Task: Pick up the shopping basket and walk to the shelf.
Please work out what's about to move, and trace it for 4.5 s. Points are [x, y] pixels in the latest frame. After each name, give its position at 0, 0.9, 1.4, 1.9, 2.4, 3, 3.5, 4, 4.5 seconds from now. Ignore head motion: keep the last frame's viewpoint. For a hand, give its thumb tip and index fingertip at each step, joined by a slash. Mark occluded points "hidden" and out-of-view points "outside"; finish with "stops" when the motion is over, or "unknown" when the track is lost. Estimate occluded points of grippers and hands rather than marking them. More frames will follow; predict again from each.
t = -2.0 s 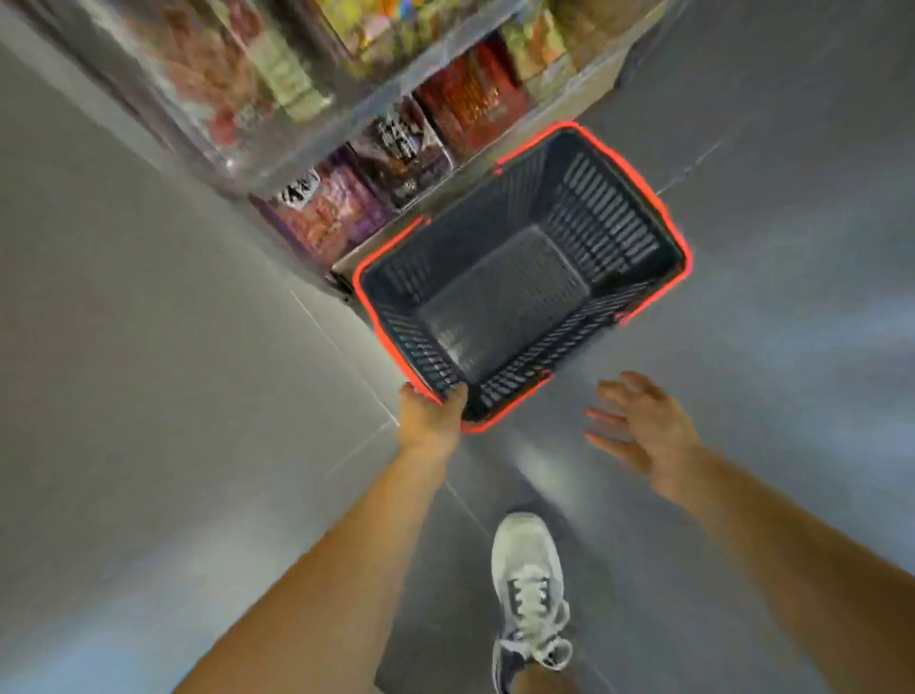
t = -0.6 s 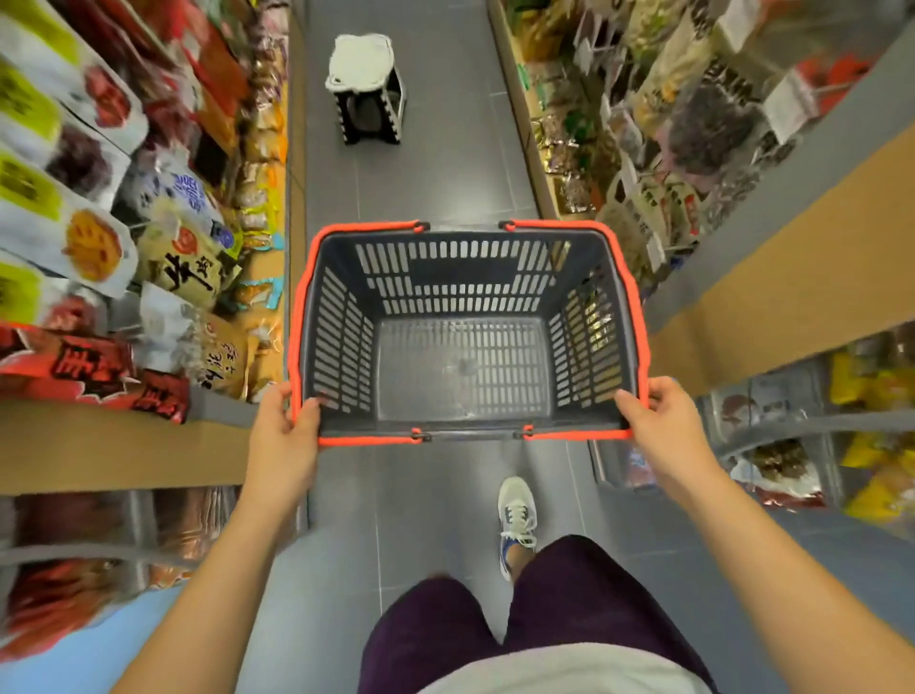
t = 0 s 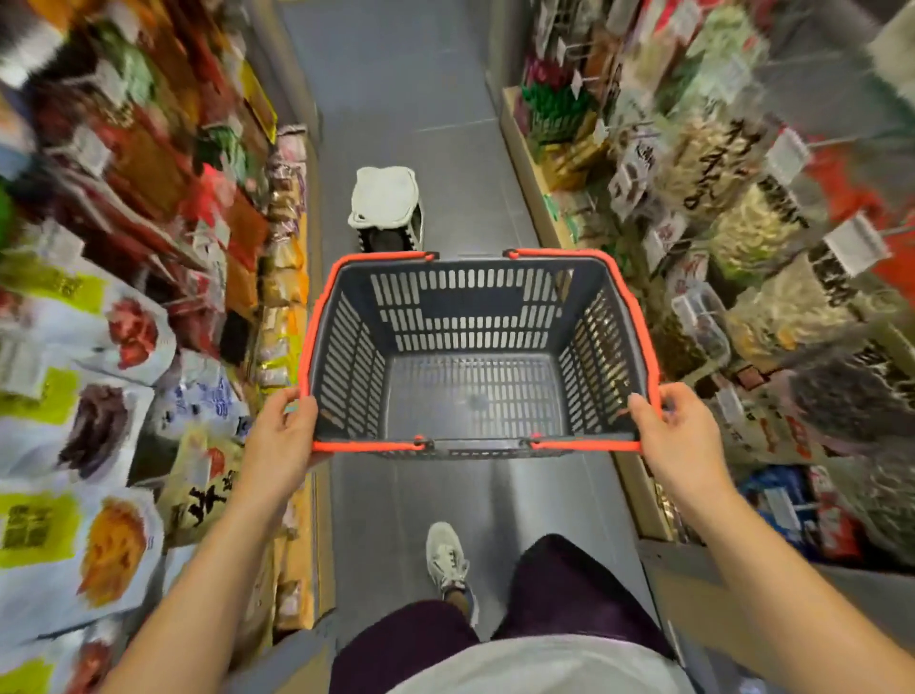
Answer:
black shopping basket with orange handles: [476, 358] [431, 11] outside outside outside [466, 105] [476, 117] [482, 112] [482, 112]
left hand: [309, 395]/[319, 391] [336, 16]/[334, 19] outside outside outside [438, 75]/[439, 70] [447, 79]/[448, 77] [456, 73]/[461, 73] [499, 81]/[502, 87]
right hand: [632, 393]/[637, 399] [524, 38]/[524, 28] outside outside outside [478, 123]/[482, 118] [495, 131]/[496, 134] [490, 115]/[499, 120] [522, 117]/[522, 118]

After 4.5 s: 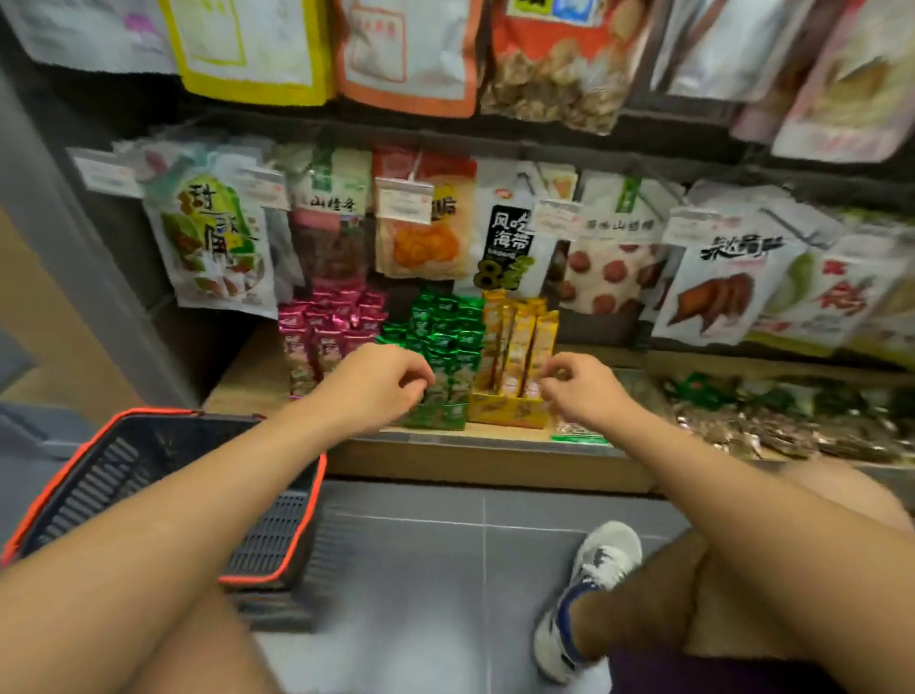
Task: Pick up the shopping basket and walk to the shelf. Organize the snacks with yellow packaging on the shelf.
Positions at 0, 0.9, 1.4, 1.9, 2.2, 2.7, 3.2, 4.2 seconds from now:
long yellow snack pack: hidden [543, 359] [576, 349] [568, 345] [598, 352] [607, 338] [557, 317] [560, 336]
left hand: [421, 379]/[437, 382] [542, 347]/[549, 307] [580, 352]/[596, 334] [540, 255]/[563, 277] [530, 254]/[560, 272] [537, 247]/[547, 274] [513, 248]/[516, 254] [566, 358]/[552, 348]
right hand: [542, 380]/[536, 381] [530, 403]/[542, 385] [542, 375]/[545, 363] [585, 402]/[566, 375] [572, 300]/[554, 342] [580, 299]/[557, 320] [572, 314]/[545, 330] [579, 289]/[579, 287]

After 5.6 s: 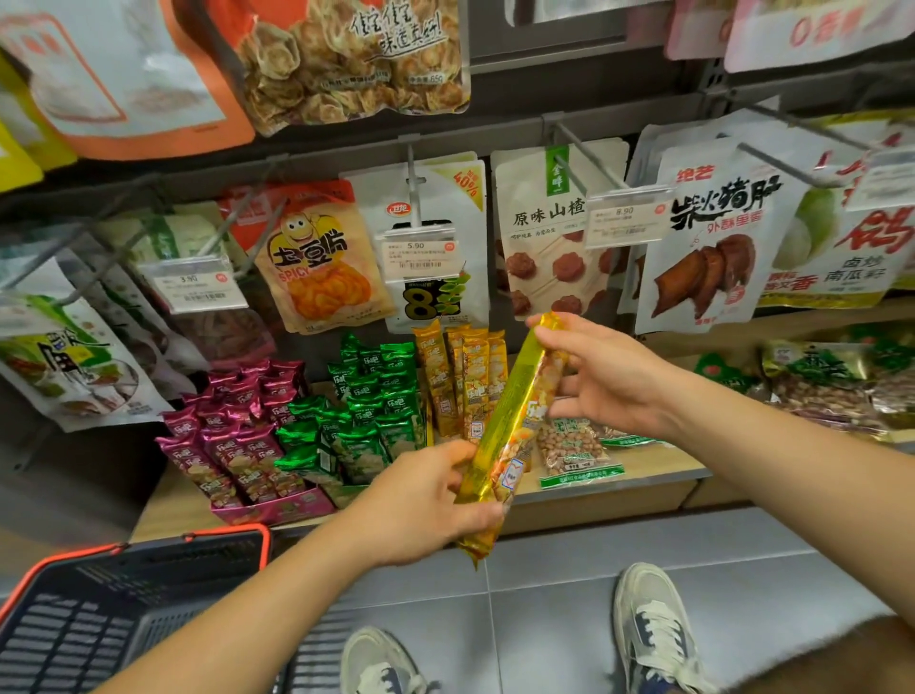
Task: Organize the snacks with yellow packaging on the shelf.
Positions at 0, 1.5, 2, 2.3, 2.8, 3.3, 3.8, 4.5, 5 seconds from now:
long yellow snack pack: [512, 434] [548, 357] [538, 368] [566, 378] [586, 400] [583, 365] [571, 334] [510, 341] [508, 343]
long yellow snack pack: hidden hidden hidden hidden hidden hidden hidden [498, 409] [493, 381]
left hand: [507, 509]/[504, 460] [456, 323]/[467, 327] [473, 338]/[465, 335] [497, 349]/[505, 329] [531, 368]/[532, 332] [514, 372]/[510, 327] [489, 370]/[494, 340] [497, 400]/[514, 367] [483, 380]/[501, 341]
right hand: [527, 337]/[520, 322] [588, 404]/[567, 401] [582, 443]/[575, 394] [566, 387]/[538, 418] [544, 392]/[534, 386] [555, 385]/[561, 369] [545, 357]/[566, 339] [501, 369]/[507, 338] [498, 376]/[515, 360]

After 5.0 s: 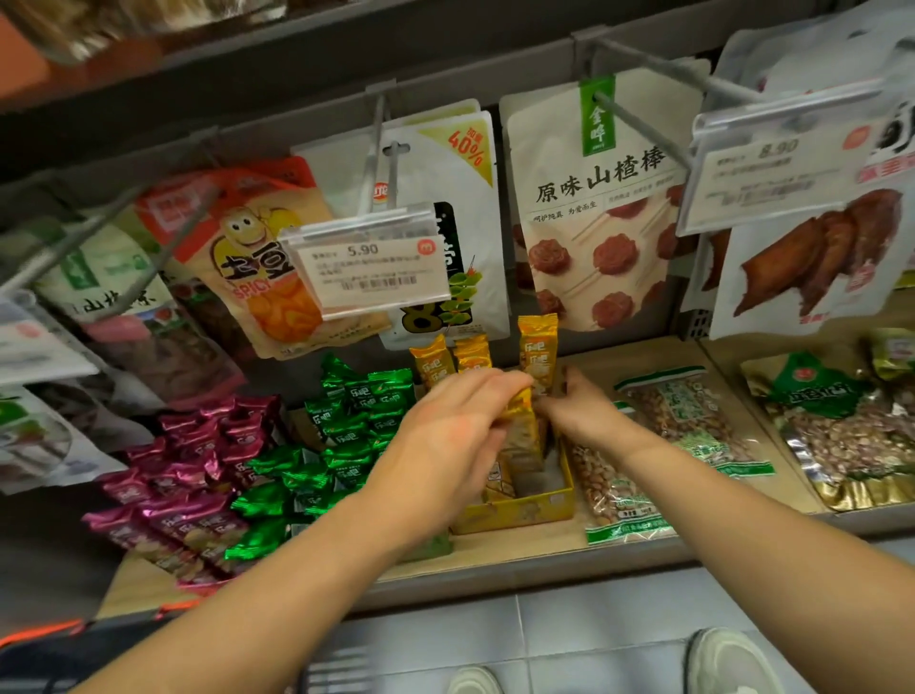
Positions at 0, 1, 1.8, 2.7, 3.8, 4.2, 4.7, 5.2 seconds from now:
long yellow snack pack: [520, 429] outside [462, 600] [585, 490] [614, 650] [587, 648] [547, 679] [485, 610]
left hand: [505, 427]/[528, 370] [262, 424]/[348, 488] [340, 478]/[352, 482] [597, 656]/[542, 560] outside/[428, 600] outside/[433, 668] [292, 603]/[317, 576] [207, 476]/[229, 547]
right hand: [525, 401]/[546, 377] outside outside/[491, 610] [624, 434]/[596, 464] outside/[564, 604] outside/[577, 621] outside/[513, 684] outside/[641, 677]

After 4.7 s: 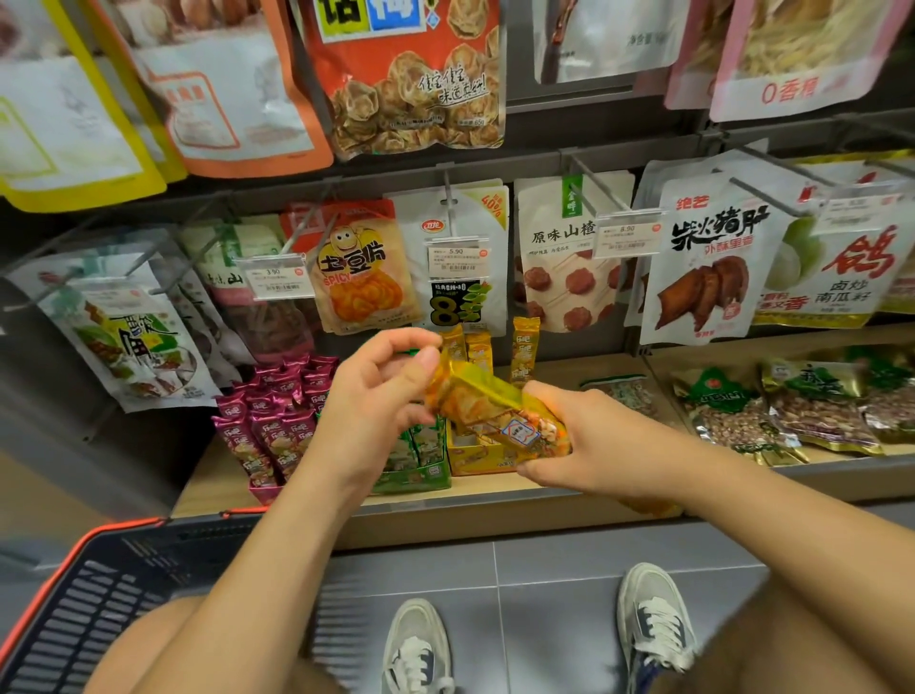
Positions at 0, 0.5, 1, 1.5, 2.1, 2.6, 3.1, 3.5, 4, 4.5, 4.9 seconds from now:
long yellow snack pack: [522, 425] [500, 415] [550, 377] [549, 390] [548, 360] [532, 346] [538, 352] [530, 353] stops
long yellow snack pack: hidden hidden hidden hidden hidden hidden hidden [490, 413] [489, 405] [520, 391] [530, 407]
left hand: [441, 358]/[448, 354] [377, 342]/[395, 364] [431, 390]/[435, 372] [476, 480]/[474, 466] [533, 375]/[533, 342] [511, 354]/[523, 339] [522, 350]/[522, 326] [488, 369]/[498, 333] [480, 367]/[485, 357] [509, 342]/[490, 326] [406, 281]/[433, 302]
right hand: [510, 468]/[508, 428] [555, 454]/[562, 447] [626, 331]/[594, 323] [587, 337]/[571, 324] [533, 379]/[521, 367] [528, 419]/[531, 405] [524, 424]/[527, 416] [520, 413]/[527, 392] [514, 430]/[525, 400] [485, 406]/[488, 401] [454, 397]/[470, 402]

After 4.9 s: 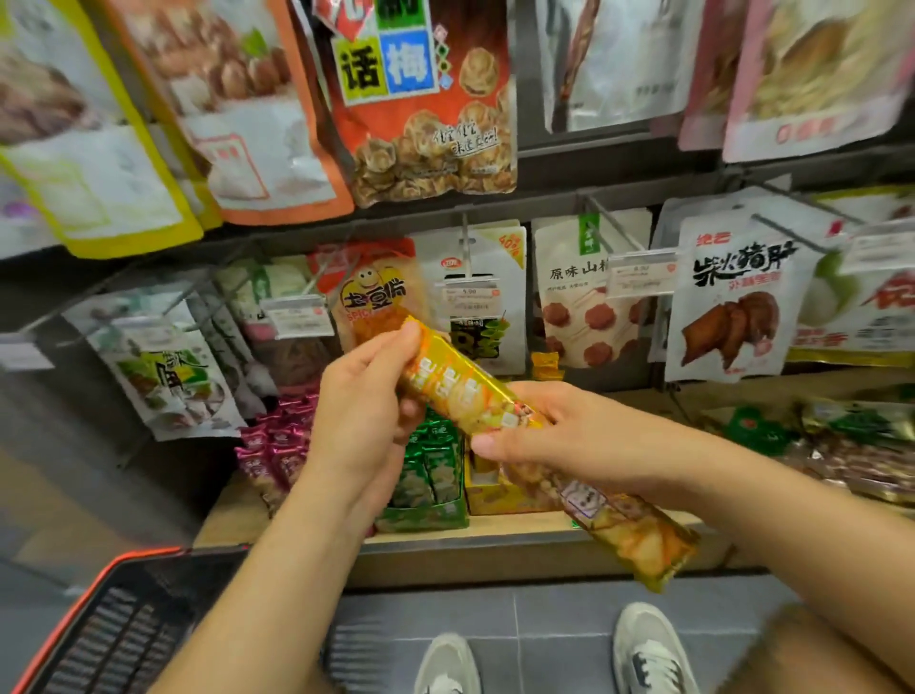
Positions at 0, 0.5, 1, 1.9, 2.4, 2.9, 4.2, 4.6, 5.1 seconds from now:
long yellow snack pack: [540, 451] [501, 483] [455, 464] [408, 413] [446, 417] [439, 445] [486, 449] [531, 426] [561, 402]
left hand: [416, 322]/[442, 343] [379, 345]/[408, 356] [329, 341]/[357, 337] [290, 353]/[310, 339] [344, 413]/[370, 408] [364, 425]/[361, 462] [440, 423]/[425, 394] [534, 421]/[534, 378] [515, 461]/[519, 440]
right hand: [460, 440]/[477, 445] [454, 400]/[446, 460] [441, 453]/[439, 491] [468, 477]/[458, 450] [551, 390]/[530, 383] [535, 441]/[519, 414] [537, 516]/[541, 481] [513, 441]/[505, 396] [559, 381]/[566, 353]

